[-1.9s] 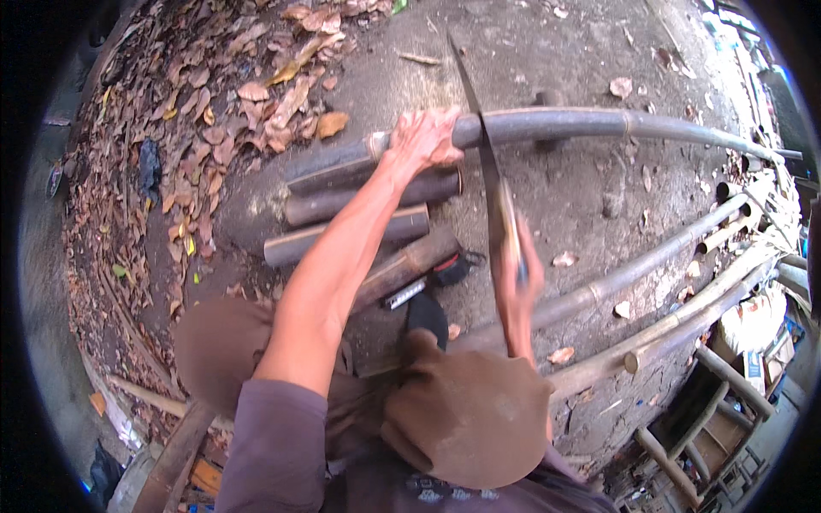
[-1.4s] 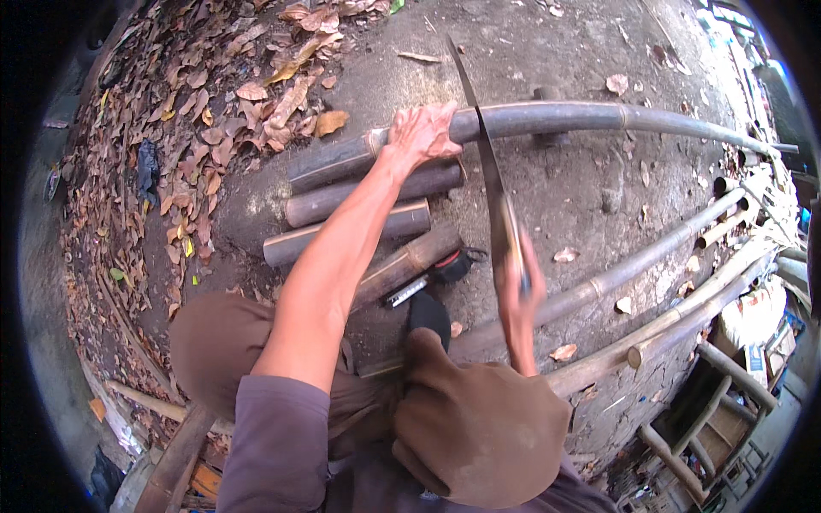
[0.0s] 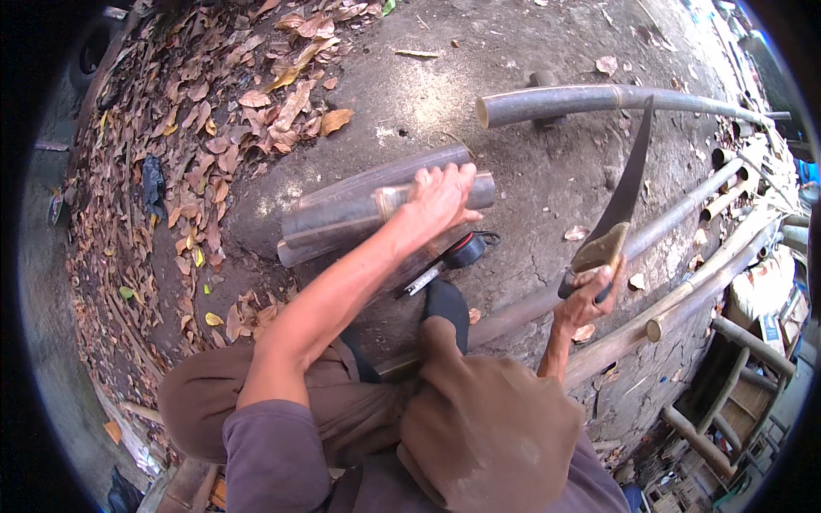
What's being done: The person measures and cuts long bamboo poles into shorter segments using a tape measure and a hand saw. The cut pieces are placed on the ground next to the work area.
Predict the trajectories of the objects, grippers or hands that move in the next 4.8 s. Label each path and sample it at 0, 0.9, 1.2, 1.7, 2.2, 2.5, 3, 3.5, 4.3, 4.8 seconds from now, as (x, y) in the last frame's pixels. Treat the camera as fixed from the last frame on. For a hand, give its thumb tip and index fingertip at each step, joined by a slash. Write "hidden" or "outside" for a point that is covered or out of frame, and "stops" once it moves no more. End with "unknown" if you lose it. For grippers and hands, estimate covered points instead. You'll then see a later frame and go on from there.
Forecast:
hand saw with wooden handle: (618, 212) (572, 211) stops
long dark bamboo pole: (622, 97) (622, 97) (622, 97) (622, 97) (622, 97) (622, 97) (622, 97) (622, 97) (590, 100) (518, 88)
short bamboo segment with pale ring: (385, 205) (395, 237) (395, 239) (353, 235) (382, 202) (387, 211) (622, 209) (659, 191) (628, 156) (628, 156)
short gray bamboo segment: (378, 177) (378, 177) (378, 177) (378, 177) (377, 167) (410, 177) (664, 208) (671, 208) (652, 206) (652, 206)
short gray bamboo segment: (321, 246) (321, 246) (321, 246) (324, 213) hidden hidden hidden hidden (641, 188) (641, 188)
short brown bamboo segment: (411, 266) (411, 266) (411, 266) (368, 266) (388, 242) (387, 244) (597, 235) (637, 175) (594, 127) (594, 127)
left hand: (477, 217)/(460, 177) (316, 275)/(318, 288) (330, 270)/(336, 272) (279, 255)/(267, 244) (300, 221)/(303, 208) (295, 220)/(307, 210) (289, 217)/(298, 209) (393, 105)/(386, 94) (413, 155)/(410, 118) (234, 200)/(234, 160)
right hand: (605, 270)/(621, 257) (463, 189)/(476, 174) (463, 191)/(478, 183) (427, 196)/(440, 180) (447, 152)/(466, 144) (460, 175)/(468, 164) (698, 270)/(702, 261) (652, 211)/(648, 235) (562, 209)/(564, 202) (550, 189)/(550, 182)

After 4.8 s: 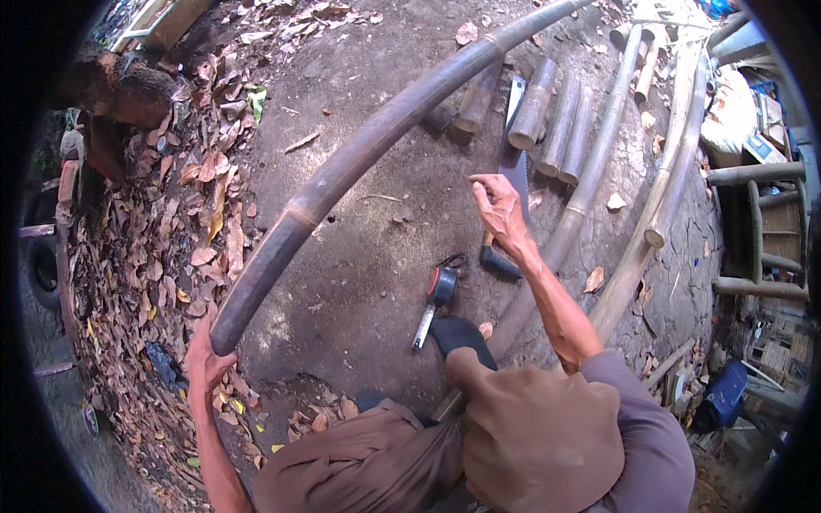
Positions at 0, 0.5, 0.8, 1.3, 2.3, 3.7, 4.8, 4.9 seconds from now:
black and red tape measure: (441, 286) (441, 293) (442, 282) (401, 294) (327, 276) (424, 121) (416, 249) (417, 251)
long dark bamboo pole: (391, 122) (375, 130) (384, 136) (339, 182) (339, 182) (410, 107) (440, 87) (444, 90)
left hand: (234, 353)/(215, 322) (232, 343)/(204, 310) (242, 345)/(214, 311) (341, 328)/(328, 312) (228, 337)/(243, 331) (371, 148)/(344, 154) (376, 151)/(345, 163) (378, 150)/(346, 162)
right hand: (478, 187)/(475, 179) (441, 314)/(413, 296) (447, 295)/(431, 276) (393, 282)/(387, 281) (318, 299)/(323, 266) (420, 136)/(414, 114) (408, 261)/(406, 242) (407, 266)/(405, 248)

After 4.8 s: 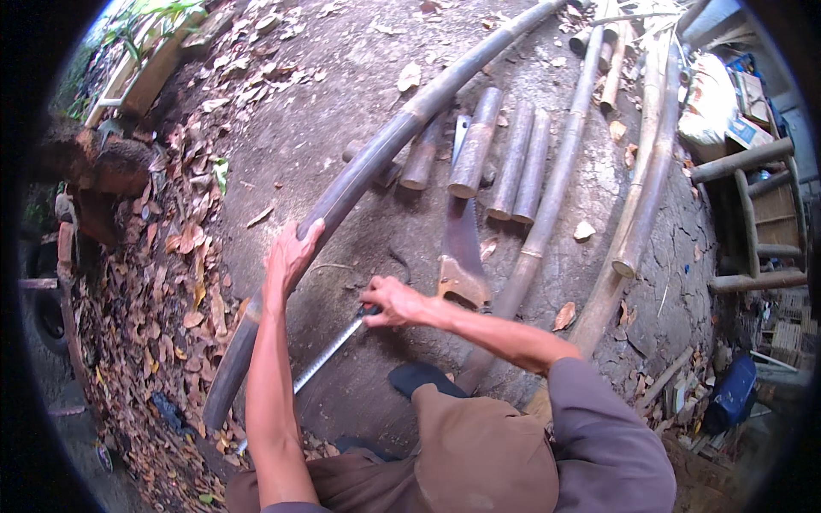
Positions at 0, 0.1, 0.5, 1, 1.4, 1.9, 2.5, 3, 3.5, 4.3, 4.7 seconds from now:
hand saw with wooden handle: (462, 237) (462, 237) (462, 237) (490, 236) (578, 150) (325, 194) (333, 202) (310, 190) (348, 227) (395, 279) (363, 249)
black and red tape measure: (372, 310) (373, 313) (386, 322) stops
long dark bamboo pole: (378, 147) (382, 150) (373, 141) (364, 160) (364, 158) (356, 164) (350, 175) (355, 170) (348, 178) (341, 180) (340, 179)
left hand: (321, 225)/(299, 234) (322, 224)/(300, 234) (309, 224)/(283, 229) (329, 228)/(297, 227) (328, 219)/(304, 223) (313, 214)/(298, 227) (317, 209)/(300, 219) (328, 229)/(302, 224) (326, 242)/(300, 230) (316, 242)/(295, 227) (315, 241)/(294, 225)
right hand: (367, 321)/(366, 302) (366, 326)/(365, 308) (452, 330)/(441, 299) (509, 338)/(503, 293) (653, 335)/(662, 263) (359, 232)/(359, 205) (378, 247)/(373, 219) (330, 222)/(328, 195) (390, 269)/(381, 237) (454, 327)/(438, 291) (419, 301)/(408, 269)

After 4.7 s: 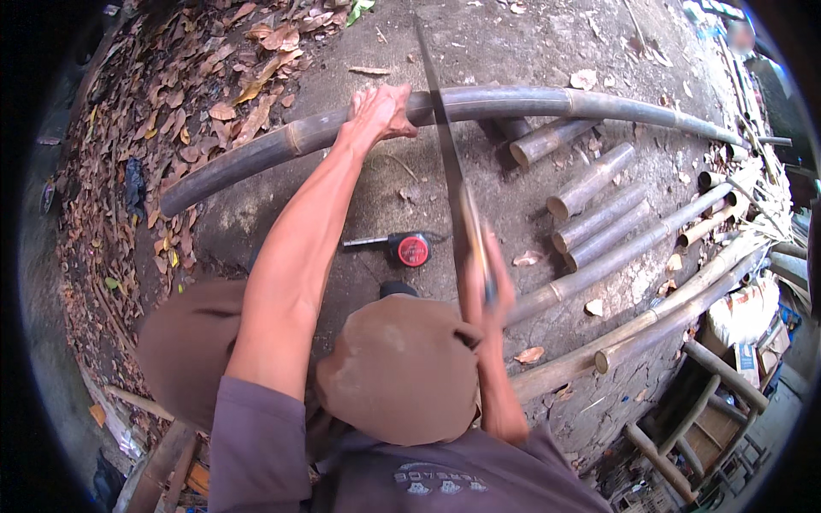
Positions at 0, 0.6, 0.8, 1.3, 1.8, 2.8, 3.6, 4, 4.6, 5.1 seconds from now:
hand saw with wooden handle: (457, 180) (464, 235) (444, 78) (442, 76) (445, 104) (452, 166) (443, 96) (445, 138) (452, 116) (453, 145)
long dark bamboo pole: (475, 103) (467, 99) (489, 100) (493, 103) (493, 107) (482, 114) (487, 107) (476, 112) (487, 110) (490, 114)
left hand: (408, 131)/(399, 102) (404, 132)/(397, 99) (419, 131)/(412, 99) (420, 134)/(414, 99) (423, 136)/(414, 101) (417, 140)/(412, 103) (430, 141)/(420, 102) (423, 139)/(417, 101) (428, 136)/(419, 104) (425, 143)/(418, 112)
right hand: (475, 267)/(487, 232) (482, 325)/(491, 289) (464, 158)/(478, 132) (464, 158)/(481, 128) (462, 181)/(482, 149) (468, 248)/(482, 213) (462, 170)/(474, 146) (468, 218)/(480, 189) (465, 193)/(480, 165) (467, 228)/(479, 199)

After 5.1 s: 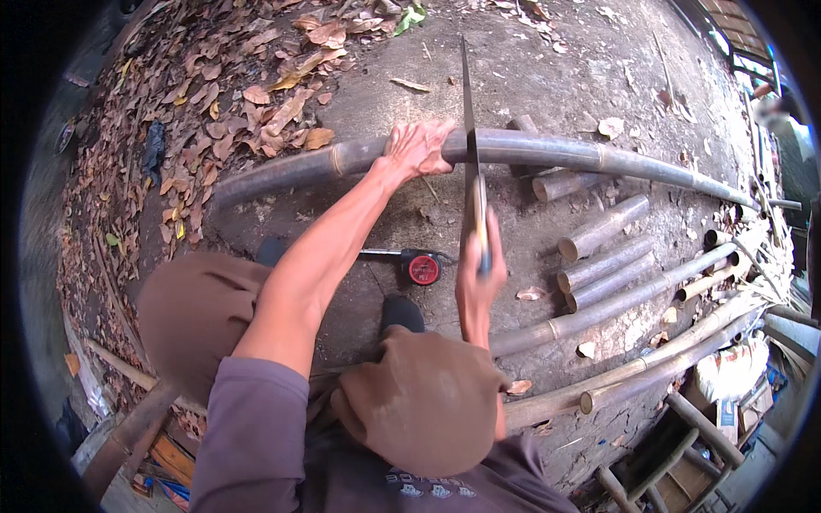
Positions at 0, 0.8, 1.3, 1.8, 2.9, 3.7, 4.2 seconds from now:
hand saw with wooden handle: (475, 173) (448, 184) (452, 189) stops
black and red tape measure: (421, 268) (421, 268) (421, 268) (421, 268) (419, 258) (379, 220) (348, 228)
long dark bamboo pole: (513, 147) (627, 156) (623, 153) (593, 140) (502, 151) (473, 163) (473, 155)
longer dark bamboo segment: hidden (331, 120) (603, 234) (625, 214) stops
left hand: (448, 166)/(446, 135) (479, 30)/outside (523, 149)/(514, 83) (425, 147)/(429, 109) (251, 211)/(257, 173) (281, 208)/(261, 164) (270, 213)/(283, 226)
right hand: (477, 256)/(493, 229) (411, 269)/(449, 225) (513, 274)/(555, 277) (588, 257)/(606, 249) (407, 284)/(407, 228) (374, 213)/(377, 198) (345, 240)/(356, 212)

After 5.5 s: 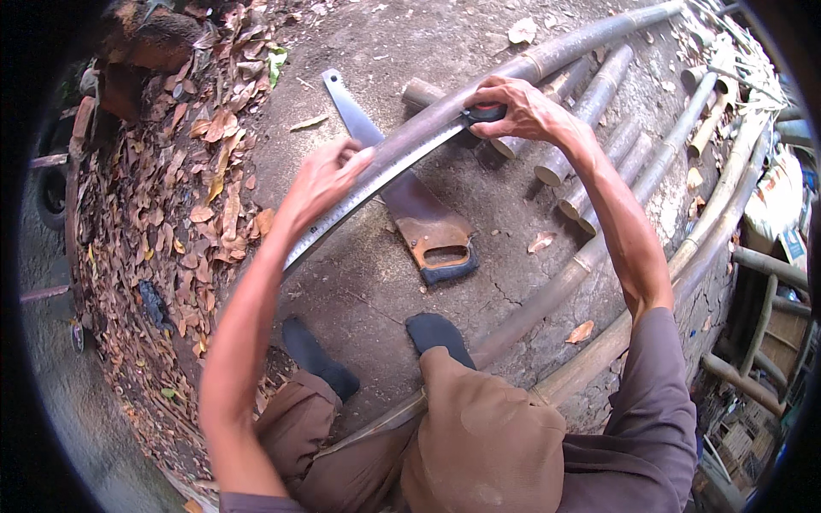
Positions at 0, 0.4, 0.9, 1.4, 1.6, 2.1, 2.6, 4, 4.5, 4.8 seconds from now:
hand saw with wooden handle: (404, 195) (404, 195) (404, 195) (404, 195) (404, 195) (404, 195) (431, 224) (378, 132) (362, 152) (378, 183)
black and red tape measure: (485, 113) (488, 115) (490, 117) (449, 291) (477, 292) (530, 280) stops
long dark bamboo pole: (430, 124) (447, 116) (450, 113) (431, 103) (419, 109) (446, 99) (437, 115) (475, 113) (463, 107) (460, 104)
left hand: (375, 154)/(359, 154) (438, 128)/(403, 142) (435, 126)/(405, 140) (407, 126)/(372, 136) (375, 146)/(347, 147) (376, 147)/(352, 160) (385, 143)/(360, 155) (377, 155)/(361, 166) stops
right hand: (478, 130)/(471, 105) (482, 131)/(475, 106) (481, 133)/(474, 105) (437, 305)/(434, 280) (469, 302)/(467, 280) (453, 288)/(443, 262) (501, 329)/(492, 292) (446, 218)/(461, 173) (415, 208)/(419, 169) (437, 241)/(441, 198)

